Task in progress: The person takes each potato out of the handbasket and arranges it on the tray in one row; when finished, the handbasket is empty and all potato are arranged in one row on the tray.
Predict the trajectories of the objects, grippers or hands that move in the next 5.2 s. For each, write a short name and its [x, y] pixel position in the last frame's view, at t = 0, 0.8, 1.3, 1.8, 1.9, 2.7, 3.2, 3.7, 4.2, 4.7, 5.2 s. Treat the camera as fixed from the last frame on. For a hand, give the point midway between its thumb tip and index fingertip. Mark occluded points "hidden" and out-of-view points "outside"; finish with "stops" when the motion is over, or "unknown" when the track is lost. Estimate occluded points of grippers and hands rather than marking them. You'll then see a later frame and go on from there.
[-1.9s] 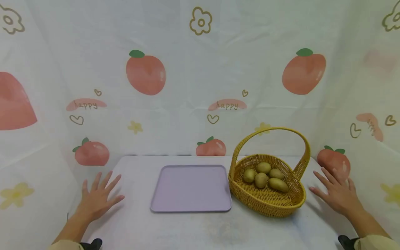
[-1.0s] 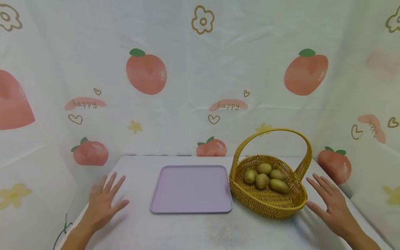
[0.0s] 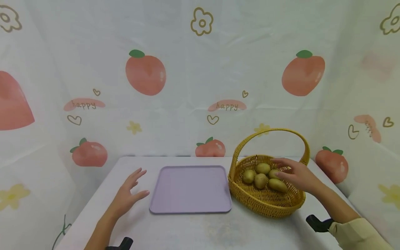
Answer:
yellow potato: [249, 176] [249, 176] [249, 176] [247, 176] [246, 175] [248, 167] [245, 175] [228, 186] [202, 187] [182, 189] [165, 192]
left hand: [144, 182] [151, 193] [153, 199] stops
right hand: [272, 168] [249, 166] [244, 176] [242, 178] [243, 179] [244, 169] [240, 177] [222, 189] [197, 191] [178, 193] [160, 194]

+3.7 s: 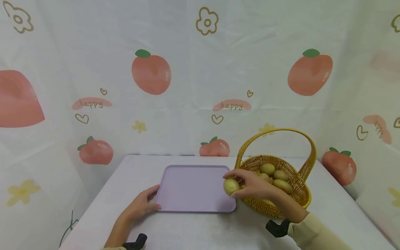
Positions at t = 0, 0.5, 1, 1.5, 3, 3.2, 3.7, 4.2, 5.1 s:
yellow potato: [232, 186] [205, 187] [186, 188] [169, 191] [163, 194] stops
right hand: [226, 188] [201, 190] [182, 192] [164, 192] [189, 196] [196, 196] [219, 191] [242, 181] [254, 173]

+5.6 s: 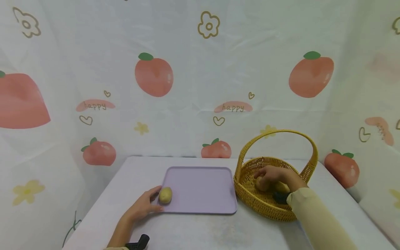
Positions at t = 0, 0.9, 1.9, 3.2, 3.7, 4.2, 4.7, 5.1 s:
yellow potato: [262, 183] [262, 176] [256, 179] [191, 191] [179, 196] stops
right hand: [256, 183] [257, 178] [250, 180] [185, 195] [173, 197] stops

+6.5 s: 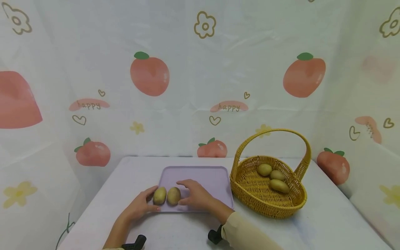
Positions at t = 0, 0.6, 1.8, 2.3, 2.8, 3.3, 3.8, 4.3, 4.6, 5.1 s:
yellow potato: [264, 170] [264, 170] [264, 170] [264, 170] [264, 170] [261, 172] [258, 172] [260, 169] [259, 173] [252, 182]
right hand: [175, 194] [202, 182] [249, 168] [252, 165] [256, 168] [256, 176] [254, 175] [254, 172] [252, 175] [245, 185]

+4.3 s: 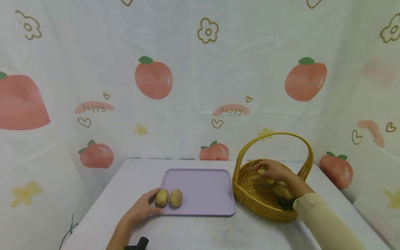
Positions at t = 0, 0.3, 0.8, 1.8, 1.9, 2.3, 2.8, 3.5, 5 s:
yellow potato: [262, 172] [261, 176] [254, 184] [209, 199] [206, 199] [196, 198] [190, 199] stops
right hand: [256, 175] [254, 178] [247, 187] [203, 203] [200, 202] [189, 201] [183, 202] [190, 197] [261, 181]

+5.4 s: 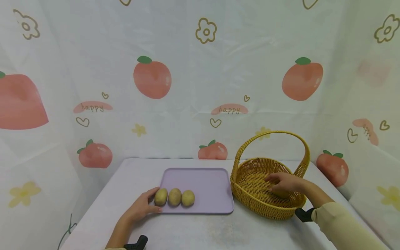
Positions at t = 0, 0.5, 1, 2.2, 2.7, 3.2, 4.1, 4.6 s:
long yellow potato: [279, 192] [278, 195] [277, 195] [240, 189] [216, 198] [202, 199] stops
right hand: [267, 188] [273, 199] [272, 197] [236, 191] [210, 200] [197, 200] [196, 200] [199, 198]

